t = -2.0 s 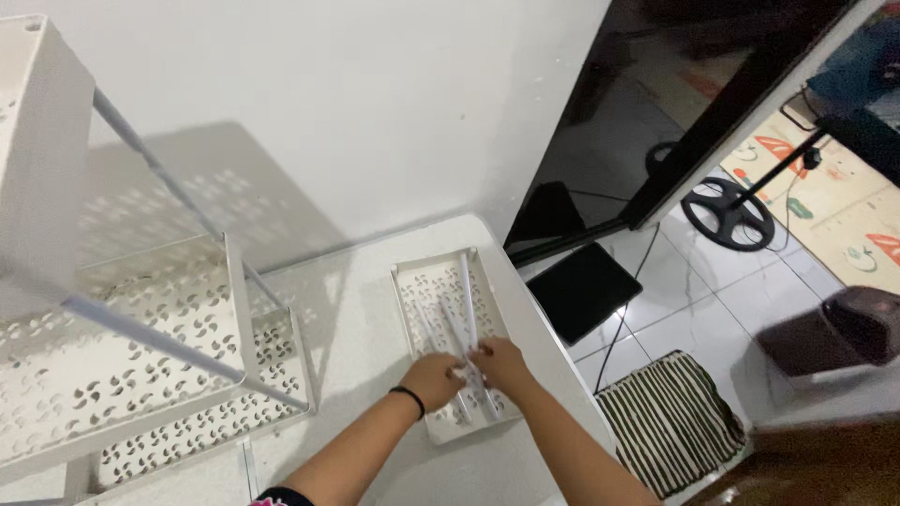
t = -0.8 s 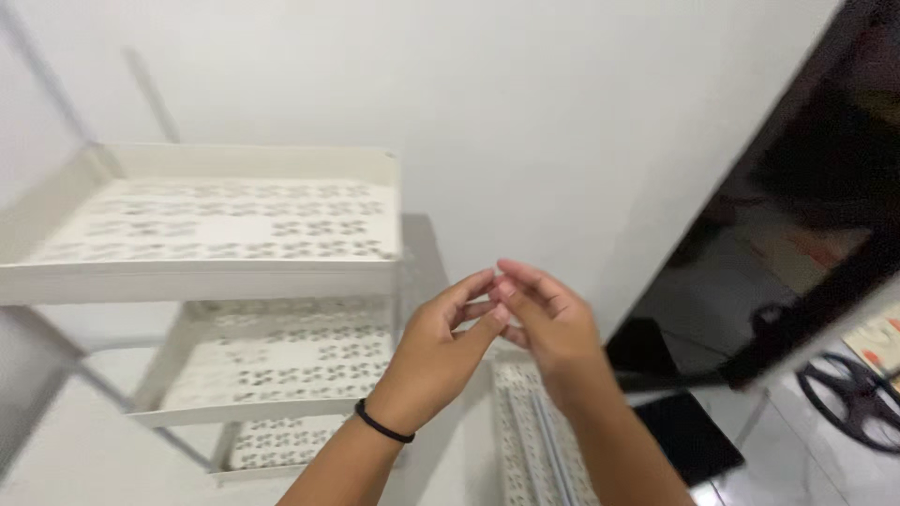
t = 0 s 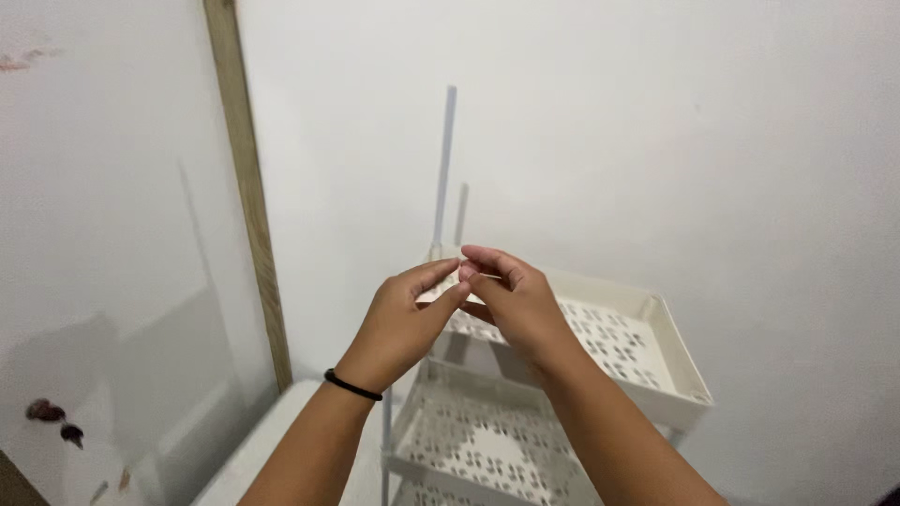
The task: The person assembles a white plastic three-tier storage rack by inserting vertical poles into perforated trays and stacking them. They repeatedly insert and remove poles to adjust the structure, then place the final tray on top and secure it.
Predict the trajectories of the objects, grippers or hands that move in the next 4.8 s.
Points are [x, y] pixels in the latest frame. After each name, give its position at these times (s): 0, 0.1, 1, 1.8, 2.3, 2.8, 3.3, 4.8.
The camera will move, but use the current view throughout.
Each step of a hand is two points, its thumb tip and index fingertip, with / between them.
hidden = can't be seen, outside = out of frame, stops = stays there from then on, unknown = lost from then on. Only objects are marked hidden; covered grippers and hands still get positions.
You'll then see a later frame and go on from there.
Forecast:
pale gray pole: [444, 166] [444, 166] [442, 185] [484, 165] [673, 300] outside outside hidden
left hand: [463, 287]/[459, 263] [431, 273]/[423, 252] [400, 291]/[413, 279] [407, 293]/[418, 276] [622, 391]/[630, 354] outside outside outside
right hand: [468, 270]/[463, 252] [452, 251]/[455, 240] [429, 236]/[440, 244] [448, 221]/[446, 235] [631, 369]/[615, 369] outside outside outside

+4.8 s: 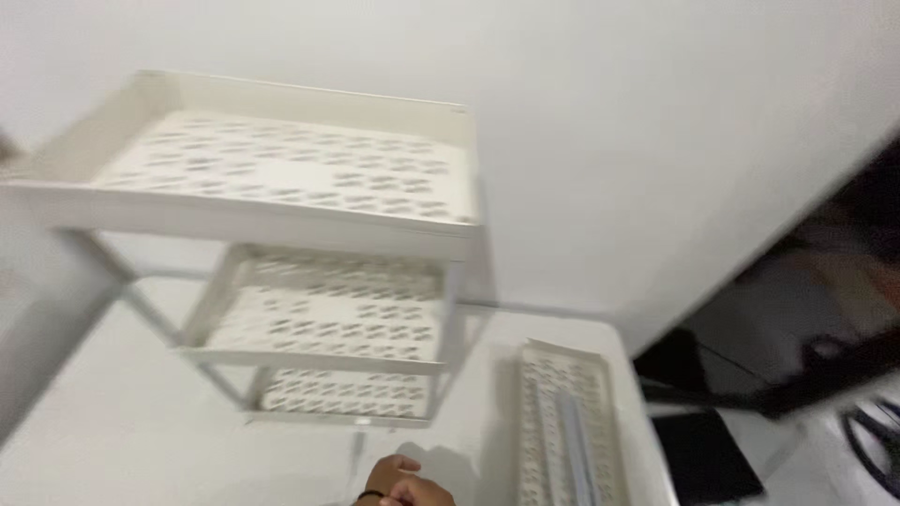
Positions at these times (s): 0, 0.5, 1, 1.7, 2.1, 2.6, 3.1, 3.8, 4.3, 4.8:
white perforated plastic tray: [267, 166] [267, 166] [267, 166] [279, 170] [283, 156] [292, 167] [294, 163] [307, 161] stops
left hand: [424, 450]/[429, 446] [192, 477]/[208, 462] [113, 438]/[135, 418] [108, 208]/[124, 174] [111, 178]/[127, 139] [118, 187]/[131, 154] [126, 198]/[147, 167] [135, 183]/[168, 185] [140, 189]/[161, 223] [118, 220]/[117, 220]

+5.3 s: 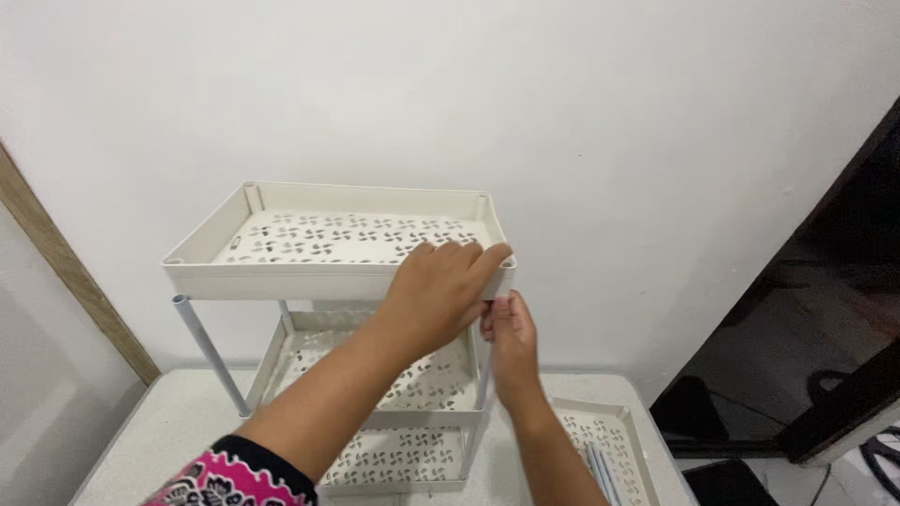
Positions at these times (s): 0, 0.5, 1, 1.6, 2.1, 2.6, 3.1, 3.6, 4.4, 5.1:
white perforated plastic tray: [352, 242] [363, 225] [361, 228] [351, 216] [343, 228] [254, 279] [257, 270] [259, 255] [231, 269] [246, 281]
white tiered storage rack: [373, 372] [373, 372] [373, 372] [371, 350] [365, 380] [331, 432] [323, 428] [322, 437] [280, 409] [294, 422]
pale gray pole: [284, 312] [284, 312] [284, 312] [284, 312] hidden hidden hidden hidden [373, 273] [421, 332]
pale gray pole: [211, 354] [211, 354] [211, 354] [211, 354] [201, 303] hidden hidden hidden hidden [368, 319]
left hand: [484, 302]/[500, 255] [492, 282]/[508, 244] [472, 283]/[505, 242] [510, 239]/[480, 235] [435, 288]/[427, 281] [400, 291]/[385, 282] [398, 294]/[369, 315] [378, 276]/[365, 301] [230, 395]/[212, 375] [227, 319]/[236, 295]
right hand: [503, 295]/[484, 302] [495, 280]/[485, 296] [512, 294]/[475, 317] [492, 241]/[470, 230] [471, 242]/[462, 236] [390, 326]/[376, 329] [367, 331]/[346, 339] [356, 344]/[349, 361] [322, 395]/[311, 374] [416, 306]/[403, 325]

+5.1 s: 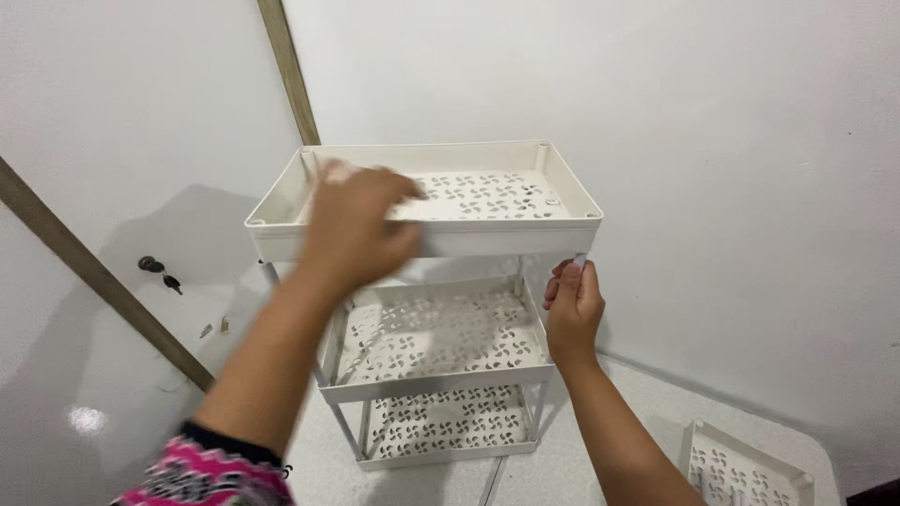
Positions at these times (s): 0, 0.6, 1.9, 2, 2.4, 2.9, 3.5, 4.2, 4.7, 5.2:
white perforated plastic tray: [426, 200] [429, 221] [466, 231] [456, 228] [482, 196] [671, 210] [886, 437] outside outside outside
white tiered storage rack: [436, 337] [459, 345] stops
pale gray pole: [571, 295] [574, 313] hidden hidden hidden hidden [593, 310] stops
pale gray pole: [520, 267] hidden hidden hidden hidden [551, 228] stops
left hand: [405, 225]/[416, 207] [591, 265]/[555, 265] [426, 346]/[414, 361] [424, 333]/[433, 353] [464, 245]/[458, 231] [582, 197]/[614, 202] [772, 415]/[768, 407] outside outside [764, 490]/[766, 460]
right hand: [574, 263]/[555, 279] [583, 277]/[571, 283] [573, 294]/[570, 275] [579, 295]/[567, 282] [587, 288]/[577, 270] outside/[787, 266] outside outside outside outside

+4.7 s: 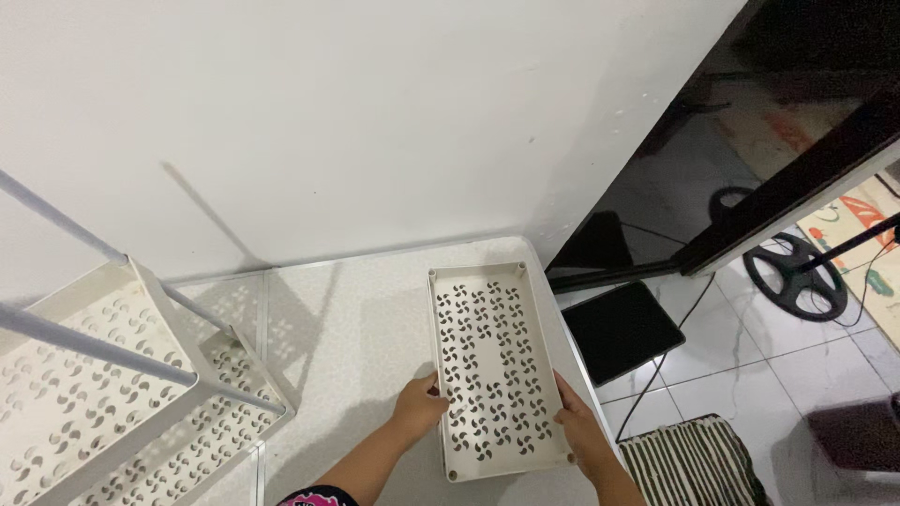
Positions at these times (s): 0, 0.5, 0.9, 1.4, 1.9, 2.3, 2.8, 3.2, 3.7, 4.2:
white perforated plastic tray: [496, 368] [477, 366] stops
pale gray pole: [84, 344] [84, 344] [84, 344] [84, 344] [94, 269] [81, 278] [119, 292] [125, 302] [124, 299] outside
left hand: [446, 403]/[443, 372] [425, 358]/[425, 325] [332, 338]/[337, 287] outside outside outside [101, 445]/[91, 445] [111, 450]/[97, 449] [109, 449]/[93, 450] [106, 445]/[95, 448]
right hand: [558, 416]/[551, 373] [495, 385]/[508, 336] [387, 354]/[405, 297] [17, 392]/[64, 302] outside/[4, 323] outside outside/[23, 372] outside/[16, 376] outside/[20, 374] outside

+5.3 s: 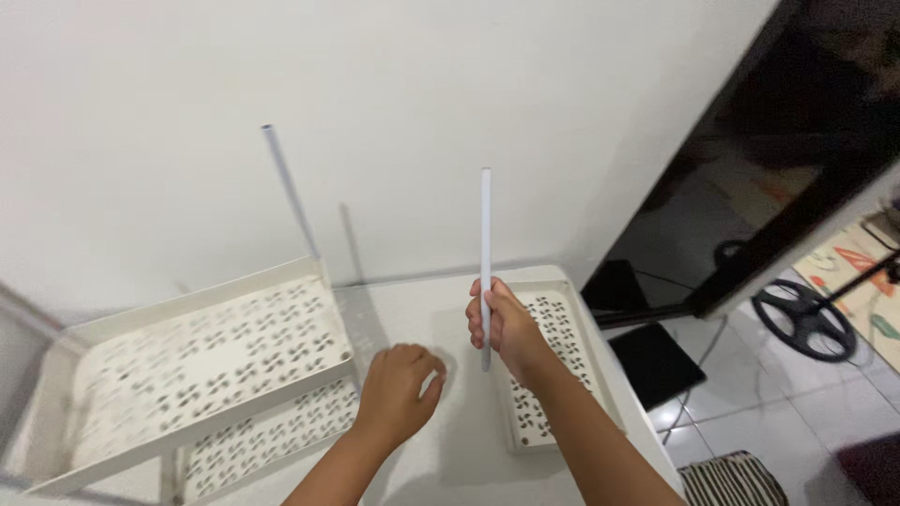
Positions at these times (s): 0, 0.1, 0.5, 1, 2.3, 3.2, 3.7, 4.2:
pale gray pole: [485, 267] [506, 280] [533, 359] [535, 390] hidden hidden hidden hidden
pale gray pole: [291, 194] [291, 194] [291, 194] [291, 194] [291, 194] [296, 197] [296, 190] [284, 156]
left hand: [439, 380]/[440, 373] [462, 393]/[465, 382] [530, 413]/[530, 415] [536, 430]/[537, 412] [346, 343]/[353, 300] [249, 425]/[250, 429] [251, 430]/[249, 436] [272, 407]/[264, 387]
right hand: [489, 291]/[473, 296] [507, 304]/[491, 301] [530, 367]/[526, 365] [530, 400]/[534, 395] [354, 286]/[363, 261] [299, 237]/[296, 233] [281, 217]/[282, 221] [292, 225]/[291, 227]

